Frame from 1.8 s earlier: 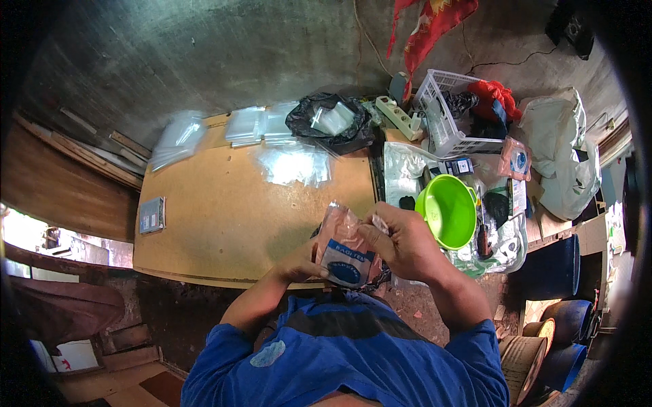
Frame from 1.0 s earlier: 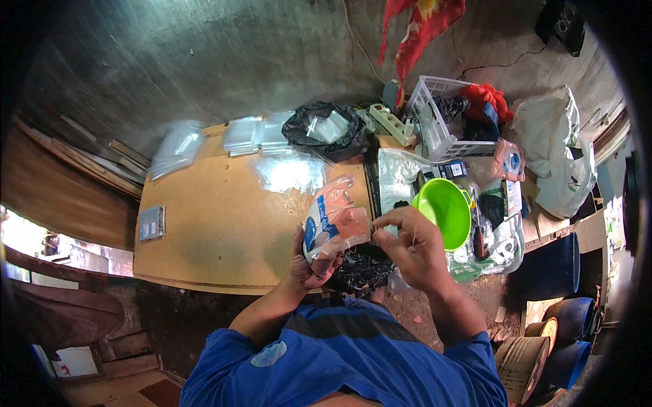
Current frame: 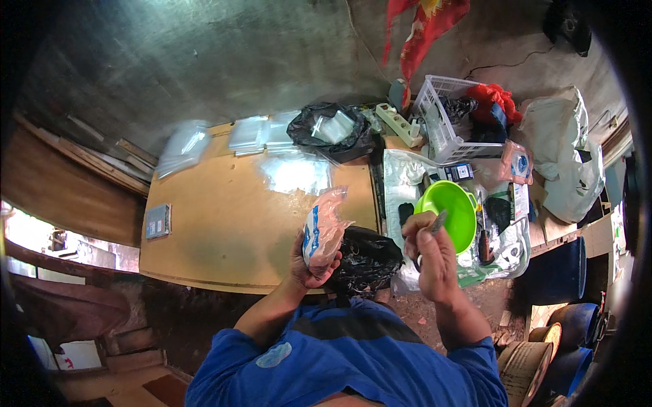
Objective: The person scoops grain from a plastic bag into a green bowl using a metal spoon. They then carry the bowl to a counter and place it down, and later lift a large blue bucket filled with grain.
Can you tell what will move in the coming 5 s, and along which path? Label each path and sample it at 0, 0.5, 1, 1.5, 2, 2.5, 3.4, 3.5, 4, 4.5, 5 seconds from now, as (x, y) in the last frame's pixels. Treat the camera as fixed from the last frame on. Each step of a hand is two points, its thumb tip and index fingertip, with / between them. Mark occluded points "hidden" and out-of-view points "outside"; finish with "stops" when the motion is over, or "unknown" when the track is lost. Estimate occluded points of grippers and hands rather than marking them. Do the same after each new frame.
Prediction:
pink plastic bag with blue label: (324, 232) (326, 240) (322, 241) (321, 238) (335, 251) (325, 256) (361, 260) (367, 257) (402, 235) (401, 227) (404, 224)
metal spoon: (428, 239) (415, 266) (395, 270) (398, 266) (371, 265) (356, 293) (403, 278) (409, 273) (447, 241) (459, 226) (467, 221)
left hand: (298, 230)/(331, 230) (296, 234)/(335, 236) (296, 232)/(332, 227) (291, 235)/(327, 231) (301, 240)/(337, 228) (299, 245)/(331, 235) (336, 247)/(363, 236) (341, 245)/(363, 236) (376, 225)/(394, 223) (372, 222)/(390, 221) (372, 222)/(388, 219)
right hand: (413, 237)/(404, 232) (429, 279)/(415, 272) (409, 283)/(398, 275) (412, 271)/(398, 270) (372, 276)/(371, 269) (372, 311)/(362, 304) (411, 276)/(405, 271) (420, 270)/(411, 269) (461, 235)/(450, 239) (477, 220)/(468, 223) (488, 214)/(480, 216)

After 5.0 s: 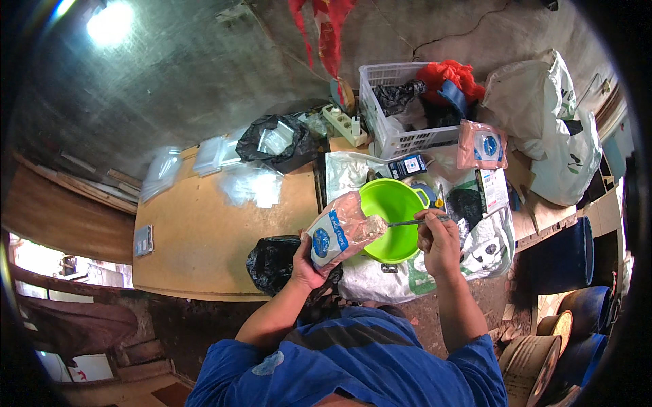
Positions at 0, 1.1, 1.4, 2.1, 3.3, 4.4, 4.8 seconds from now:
pink plastic bag with blue label: (341, 230) (335, 226) (342, 227) (350, 252) (349, 248) (346, 231) (340, 229)
metal spoon: (401, 224) (430, 233) (414, 252) (376, 282) (384, 257) (414, 227) (431, 217)
left hand: (303, 231)/(325, 225) (305, 221)/(342, 221) (312, 217)/(353, 218) (325, 226)/(358, 225) (317, 230)/(345, 226) (310, 224)/(334, 220) (304, 221)/(333, 222)
right hand: (430, 214)/(419, 216) (469, 249)/(458, 241) (433, 275)/(430, 264) (397, 307)/(379, 293) (399, 249)/(385, 254) (441, 216)/(430, 219) (453, 214)/(443, 215)

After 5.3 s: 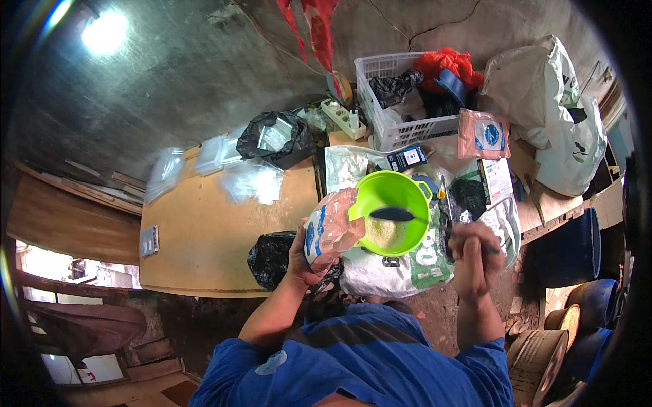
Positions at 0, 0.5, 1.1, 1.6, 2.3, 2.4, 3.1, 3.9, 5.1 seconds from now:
pink plastic bag with blue label: (332, 228) (338, 245) (341, 250) (342, 239) (342, 234) (341, 233) (334, 231) (342, 253) (346, 240)
metal spoon: (431, 224) (370, 276) (360, 270) (383, 244) (414, 225) (425, 220) (433, 217) (363, 278) (393, 243)
left hand: (298, 224)/(327, 220) (303, 229)/(339, 221) (307, 234)/(343, 225) (307, 229)/(334, 222) (308, 228)/(334, 223) (308, 227)/(334, 224) (299, 227)/(327, 223) (308, 236)/(346, 226) (308, 232)/(335, 226)
right hand: (465, 237)/(456, 227) (385, 296)/(373, 280) (368, 282)/(361, 267) (402, 234)/(388, 239) (443, 212)/(431, 216) (458, 211)/(446, 213) (465, 233)/(456, 224) (376, 292)/(365, 273) (418, 229)/(405, 234)

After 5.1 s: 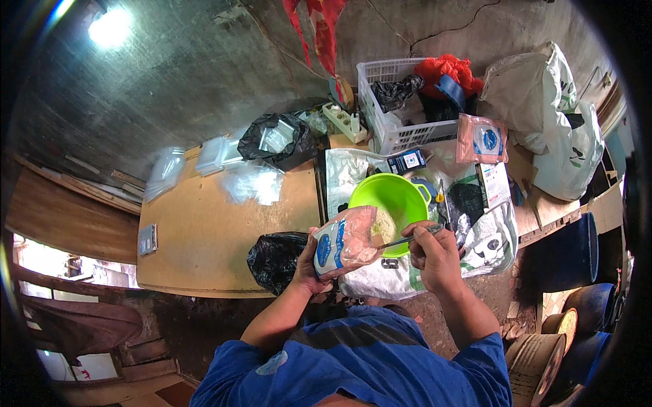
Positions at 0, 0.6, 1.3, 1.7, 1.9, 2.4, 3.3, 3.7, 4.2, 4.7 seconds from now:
pink plastic bag with blue label: (345, 241) (341, 231) (333, 231) (332, 230) (332, 235) (336, 257) (342, 250) (339, 242) (338, 237) (338, 233)
metal spoon: (393, 243) (410, 222) (419, 210) (428, 220) (402, 249) (354, 267) (373, 257) (384, 243) (402, 232) (423, 221)
left hand: (308, 232)/(335, 227) (305, 226)/(331, 219) (290, 227)/(325, 225) (294, 227)/(326, 223) (296, 228)/(333, 218) (302, 236)/(339, 226) (307, 233)/(339, 225) (303, 232)/(329, 224) stops
right hand: (418, 230)/(405, 234) (441, 208)/(431, 212) (429, 219)/(427, 211) (469, 235)/(457, 225) (433, 265)/(425, 256) (373, 290)/(356, 272) (386, 250)/(374, 255) (406, 229)/(394, 235) (430, 219)/(417, 223) (458, 210)/(447, 212)

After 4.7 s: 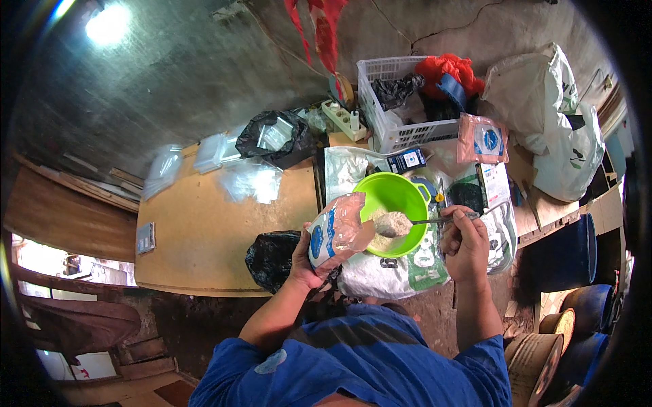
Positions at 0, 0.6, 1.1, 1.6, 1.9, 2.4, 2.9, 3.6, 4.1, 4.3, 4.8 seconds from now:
pink plastic bag with blue label: (337, 232) (318, 237) (292, 238) (289, 238) (289, 241) (294, 240) (297, 241) (329, 268) (333, 277) stops
metal spoon: (424, 222) (424, 212) (419, 221) (395, 237) (395, 213) (401, 220) (421, 213) (395, 278) (358, 302) stops
left hand: (302, 226)/(331, 221) (280, 234)/(313, 232) (271, 236)/(300, 228) (262, 237)/(301, 227) (268, 240)/(301, 229) (272, 240)/(305, 230) (271, 239)/(306, 230) (290, 245)/(322, 234) (294, 247)/(328, 242) stops
right hand: (458, 211)/(447, 213) (437, 216)/(434, 212) (437, 222)/(429, 219) (406, 239)/(402, 233) (408, 222)/(406, 216) (410, 230)/(408, 223) (431, 222)/(429, 215) (423, 301)/(414, 293) (368, 309)/(357, 294) (362, 305)/(355, 292) (363, 310)/(354, 298)

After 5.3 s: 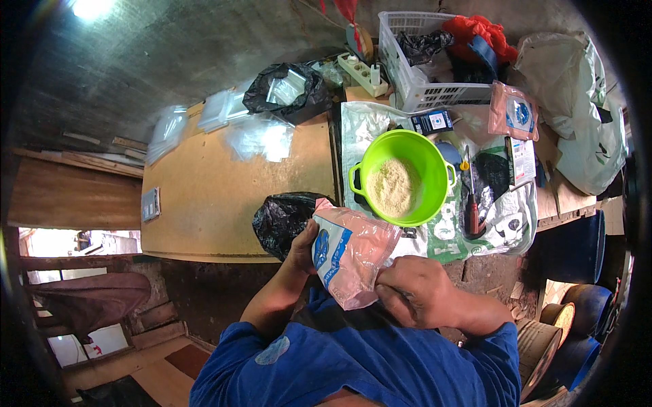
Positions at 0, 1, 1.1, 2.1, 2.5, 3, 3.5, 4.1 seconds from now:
pink plastic bag with blue label: (352, 253) (356, 242) (356, 241) (349, 225) (361, 229) (358, 232) (350, 226) (360, 236)
metal spoon: (383, 283) (394, 258) (395, 258) (420, 238) (402, 242) (401, 241) (411, 241) (397, 255)
left hand: (309, 218)/(348, 213) (315, 216)/(350, 205) (315, 218)/(350, 206) (309, 210)/(334, 197) (319, 211)/(348, 199) (315, 213)/(347, 204) (310, 211)/(329, 199) (320, 217)/(352, 206)
right hand: (382, 290)/(376, 278) (397, 257)/(390, 253) (392, 259)/(385, 254) (453, 224)/(437, 227) (416, 238)/(404, 237) (420, 235)/(405, 239) (445, 227)/(428, 231) (394, 256)/(388, 254)

